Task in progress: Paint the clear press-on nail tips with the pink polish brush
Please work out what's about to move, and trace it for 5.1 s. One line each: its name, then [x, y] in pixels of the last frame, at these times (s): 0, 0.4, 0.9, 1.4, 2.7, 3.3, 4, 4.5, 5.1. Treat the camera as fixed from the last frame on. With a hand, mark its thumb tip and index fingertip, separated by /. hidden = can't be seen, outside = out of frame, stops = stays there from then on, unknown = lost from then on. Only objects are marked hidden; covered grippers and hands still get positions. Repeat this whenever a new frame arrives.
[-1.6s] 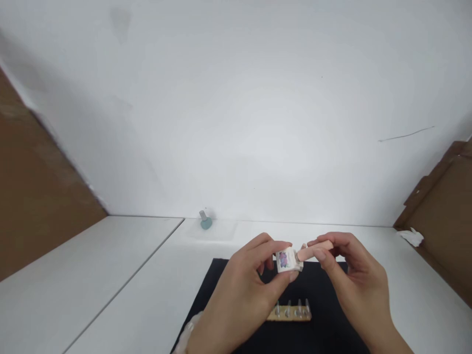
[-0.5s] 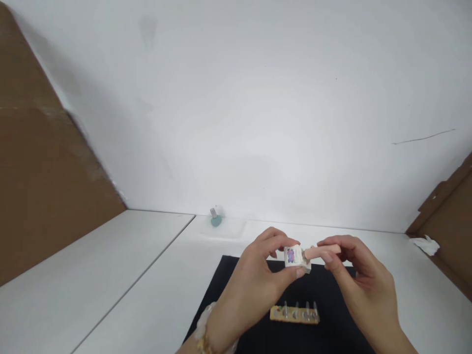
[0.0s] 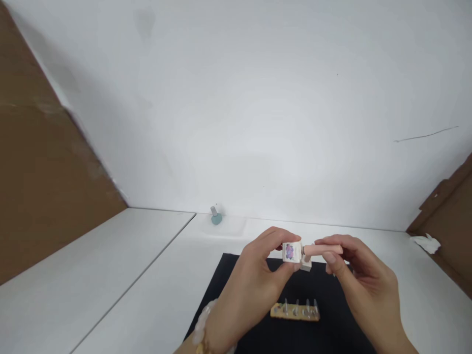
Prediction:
white square polish bottle with purple label: [292, 252] [293, 252] [295, 255] [298, 262] [296, 259] [296, 259] [297, 250] [299, 252] [294, 253]
pink polish brush cap: [322, 250] [323, 250] [325, 251] [327, 253] [325, 251] [324, 251] [347, 243] [335, 245] [323, 249]
left hand: [293, 258]/[302, 246] [296, 260]/[304, 246] [301, 265]/[305, 250] [308, 275]/[308, 261] [295, 265]/[305, 253] [295, 265]/[305, 253] [292, 256]/[301, 243] [294, 257]/[302, 246] [296, 258]/[304, 246]
right hand: [324, 248]/[321, 244] [325, 249]/[321, 246] [327, 247]/[323, 244] [327, 247]/[325, 240] [325, 247]/[328, 247] [324, 244]/[327, 246] [357, 236]/[352, 229] unknown

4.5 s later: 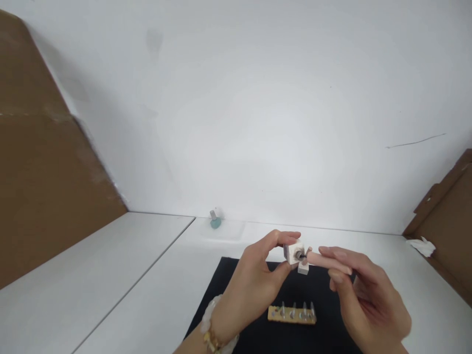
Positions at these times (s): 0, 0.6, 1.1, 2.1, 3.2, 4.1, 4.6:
white square polish bottle with purple label: [294, 253] [290, 254] [292, 258] [268, 271] stops
pink polish brush cap: [329, 246] [317, 249] [318, 249] [346, 237] [342, 241] [334, 260] [330, 264]
clear nail tip on a small stand: hidden hidden hidden [221, 352] [242, 308] [309, 273] [310, 278]
left hand: [290, 258]/[297, 247] [292, 259]/[300, 247] [296, 267]/[300, 252] [267, 277]/[268, 268] [248, 312]/[246, 320] [308, 273]/[306, 278] [310, 277]/[309, 284]

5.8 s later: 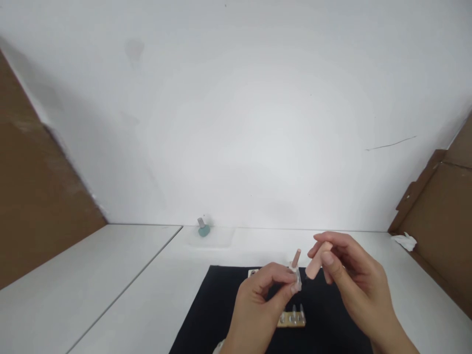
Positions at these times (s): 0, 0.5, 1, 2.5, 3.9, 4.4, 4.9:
pink polish brush cap: [318, 261] [319, 251] [316, 264] [317, 269] [338, 240] stops
clear nail tip on a small stand: [298, 281] [300, 284] [300, 280] [305, 286] outside [264, 352] [262, 351]
left hand: [297, 284]/[296, 290] [299, 288]/[299, 294] [295, 282]/[301, 290] [298, 286]/[310, 297] outside outside [246, 307]/[246, 286]
right hand: [322, 250]/[315, 240] [323, 244]/[319, 236] [309, 245]/[320, 260] [307, 247]/[324, 266] [340, 233]/[341, 233] [339, 236]/[341, 235] [340, 237]/[341, 236]

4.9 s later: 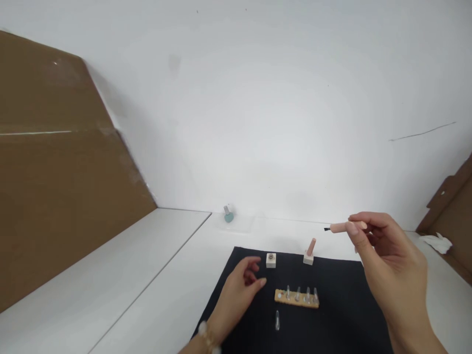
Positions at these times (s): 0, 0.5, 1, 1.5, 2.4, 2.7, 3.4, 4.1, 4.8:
white square polish bottle with purple label: [271, 260] [279, 235] [296, 234] [297, 236] [295, 234] [295, 235] [294, 237] [295, 239] [295, 233]
pink polish brush cap: [347, 227] [334, 233] [322, 242] [317, 241] [319, 229] [321, 230] [322, 235] [321, 234] [318, 228]
left hand: [263, 283]/[263, 266] [280, 239]/[282, 232] [295, 240]/[301, 233] [296, 242]/[303, 234] [300, 243]/[299, 231] [303, 246]/[300, 231] [300, 226]/[310, 241] [301, 228]/[303, 242] [304, 244]/[299, 229]
right hand: [349, 223]/[351, 224] [343, 230]/[335, 223] [331, 251]/[326, 231] [325, 247]/[316, 232] [326, 226]/[327, 213] [325, 224]/[329, 224] [329, 239]/[332, 230] [325, 232]/[326, 225] [324, 223]/[324, 220]

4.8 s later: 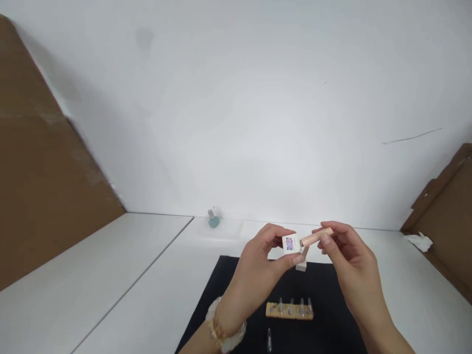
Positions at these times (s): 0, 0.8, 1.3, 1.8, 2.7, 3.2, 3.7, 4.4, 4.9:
white square polish bottle with purple label: [292, 245] [290, 247] [294, 251] [301, 264] [298, 255] [297, 255] [296, 254] [297, 255] [302, 261]
left hand: [302, 255]/[296, 238] [298, 254]/[296, 245] [310, 261]/[299, 250] [316, 265]/[308, 263] [303, 265]/[303, 256] [304, 266]/[303, 255] [301, 264]/[300, 254] [305, 263]/[301, 253] [315, 268]/[308, 259]
right hand: [323, 232]/[322, 227] [320, 232]/[321, 235] [323, 236]/[320, 228] [324, 230]/[319, 231] [320, 236]/[323, 237] [320, 239]/[324, 240] [319, 235]/[320, 239] [318, 238]/[320, 239] [321, 236]/[320, 233]

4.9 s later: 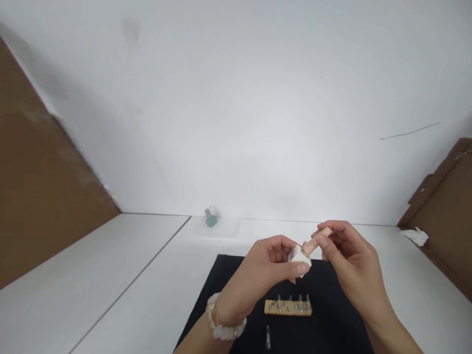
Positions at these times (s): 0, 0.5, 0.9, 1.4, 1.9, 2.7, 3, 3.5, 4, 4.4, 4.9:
white square polish bottle with purple label: [299, 259] [294, 251] [292, 250] [292, 251] [291, 243] [291, 243] [290, 244] [287, 242] [287, 244] [292, 247] [294, 254]
pink polish brush cap: [317, 240] [316, 239] [314, 241] [313, 238] [332, 226] [323, 244] [319, 248] [321, 244] [323, 243] [316, 243] [312, 235]
left hand: [313, 265]/[306, 257] [302, 260]/[298, 250] [300, 258]/[296, 249] [296, 257]/[297, 255] [298, 250]/[293, 240] [292, 248]/[293, 237] [290, 247]/[293, 239] [286, 248]/[291, 238] [285, 248]/[293, 241] [295, 251]/[299, 243] [299, 249]/[292, 230]
right hand: [319, 234]/[318, 231] [316, 230]/[319, 237] [314, 235]/[319, 238] [314, 230]/[319, 237] [338, 217]/[333, 216] [329, 246]/[323, 236] [325, 251]/[318, 238] [328, 246]/[324, 237] [327, 242]/[326, 235] [321, 243]/[318, 237] [317, 228]/[314, 228]

